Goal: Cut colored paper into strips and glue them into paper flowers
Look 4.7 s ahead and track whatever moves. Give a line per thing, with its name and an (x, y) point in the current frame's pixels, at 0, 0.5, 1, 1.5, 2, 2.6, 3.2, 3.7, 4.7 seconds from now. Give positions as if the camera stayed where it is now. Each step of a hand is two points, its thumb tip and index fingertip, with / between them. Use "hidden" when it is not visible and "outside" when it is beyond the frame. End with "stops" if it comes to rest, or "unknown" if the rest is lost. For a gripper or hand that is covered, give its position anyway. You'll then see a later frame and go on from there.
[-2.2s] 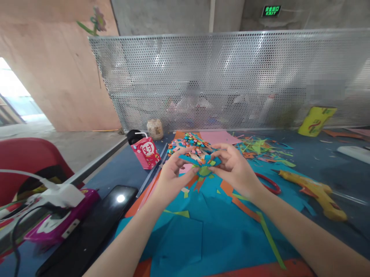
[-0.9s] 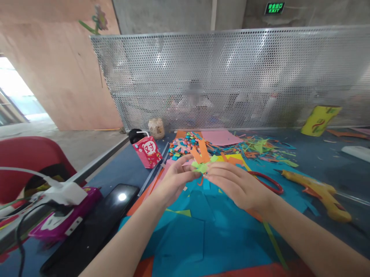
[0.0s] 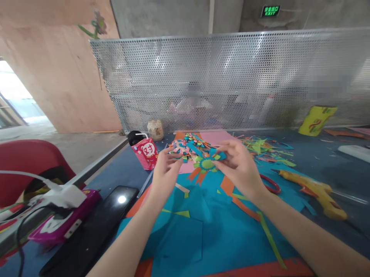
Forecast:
multicolored paper flower: (206, 165) (205, 173) (204, 173) (203, 172) (203, 164) (192, 158) (194, 164) stops
yellow hot glue gun: (315, 190) (315, 190) (315, 190) (315, 190) (315, 190) (303, 180) (289, 152) (230, 160) (227, 160)
blue paper strip: (194, 149) (189, 156) (189, 157) (190, 156) (196, 194) hidden hidden hidden hidden
left hand: (184, 158)/(179, 147) (193, 160)/(192, 164) (196, 163)/(194, 161) (194, 162)/(195, 157) (199, 168)/(197, 175) (193, 163)/(191, 165) (194, 165)/(193, 171) stops
right hand: (215, 162)/(219, 148) (209, 168)/(213, 153) (209, 168)/(212, 153) (208, 168)/(212, 154) (214, 170)/(210, 159) (292, 176)/(318, 192) (283, 167)/(299, 157) (241, 179)/(239, 172) (244, 184)/(235, 171)

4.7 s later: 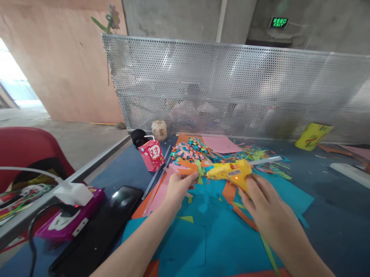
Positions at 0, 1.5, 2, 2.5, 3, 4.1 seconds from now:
multicolored paper flower: (198, 171) (195, 168) (198, 170) (203, 169) (206, 169) (207, 173)
yellow hot glue gun: (236, 172) (282, 188) (294, 196) stops
left hand: (201, 171)/(198, 177) (191, 170)/(191, 171) (196, 171)/(192, 175) (205, 172)/(202, 181) (210, 174)/(208, 176) (207, 179)/(205, 179)
right hand: (249, 196)/(240, 182) (274, 188)/(280, 187) (211, 197)/(217, 199) (209, 187)/(219, 205) (206, 188)/(216, 206) (222, 181)/(215, 174)

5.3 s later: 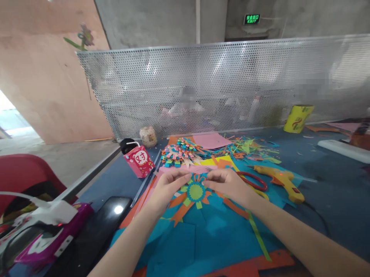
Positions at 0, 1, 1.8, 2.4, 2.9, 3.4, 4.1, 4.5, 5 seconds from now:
multicolored paper flower: (196, 192) (195, 194) (196, 192) (198, 182) (196, 184) (196, 183) (198, 190) stops
left hand: (191, 175)/(193, 174) (191, 174)/(190, 171) (193, 177)/(192, 169) (193, 185)/(195, 173) (195, 188)/(198, 174) (195, 188)/(198, 172) (192, 172)/(189, 163) (194, 180)/(189, 165) (193, 177)/(189, 164)
right hand: (202, 183)/(207, 188) (201, 187)/(205, 191) (202, 182)/(206, 188) (211, 200)/(204, 195) (210, 204)/(203, 199) (211, 200)/(203, 197) (205, 180)/(211, 186) (203, 183)/(209, 188) (203, 183)/(209, 188)

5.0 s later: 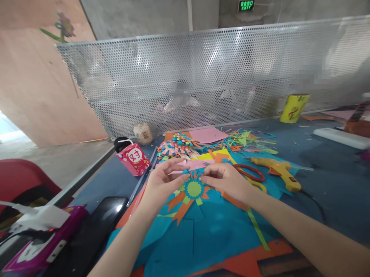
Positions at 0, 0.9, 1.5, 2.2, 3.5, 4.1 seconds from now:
multicolored paper flower: (194, 189) (202, 167) (203, 162) (190, 199) (195, 202) hidden
left hand: (188, 174)/(184, 161) (175, 162)/(173, 156) (178, 166)/(178, 158) (190, 180)/(195, 171) (178, 163)/(202, 165) (169, 164)/(211, 184)
right hand: (199, 179)/(205, 184) (210, 161)/(212, 165) (213, 162)/(211, 163) (196, 199)/(195, 187) (207, 173)/(204, 177) (209, 178)/(206, 181)

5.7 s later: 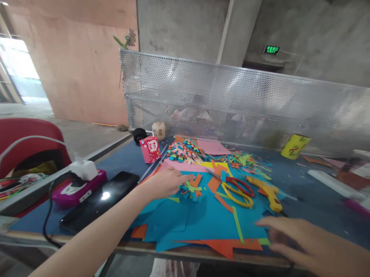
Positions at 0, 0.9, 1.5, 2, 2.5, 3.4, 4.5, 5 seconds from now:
multicolored paper flower: (191, 189) (195, 173) (192, 175) (192, 174) (188, 168) (178, 170) (182, 173) (181, 173)
left hand: (179, 187)/(194, 179) (188, 177)/(188, 167) (187, 170)/(186, 167) (186, 167)/(187, 170) (186, 168)/(183, 167) (176, 170)/(179, 169) (177, 175)/(180, 173) (179, 173)/(182, 170)
right hand: (267, 251)/(257, 233) (202, 161)/(202, 164) (201, 166)/(199, 167) (202, 167)/(201, 168) (202, 170)/(202, 167) (186, 198)/(176, 191) (211, 225)/(201, 229) unknown

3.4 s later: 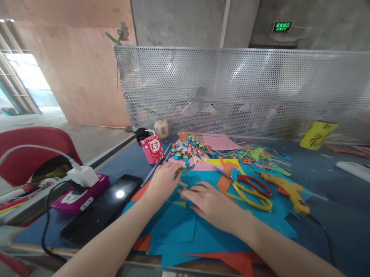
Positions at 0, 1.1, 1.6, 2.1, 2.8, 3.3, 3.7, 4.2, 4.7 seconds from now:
multicolored paper flower: (182, 171) (187, 174) (186, 174) (191, 182) (185, 177) (185, 177) hidden hidden hidden
yellow hot glue gun: (290, 190) (290, 190) (290, 190) (283, 185) (276, 179) (276, 161) (238, 158) (242, 162) (242, 162)
blue paper strip: hidden hidden hidden hidden hidden (222, 195) (204, 170) stops
left hand: (179, 171)/(183, 170) (181, 176)/(185, 173) (183, 174)/(186, 171) (198, 188)/(200, 179) (225, 213)/(230, 198) (217, 199)/(223, 193) (203, 175)/(202, 169) stops
right hand: (193, 203)/(180, 195) (223, 237)/(211, 240) unknown

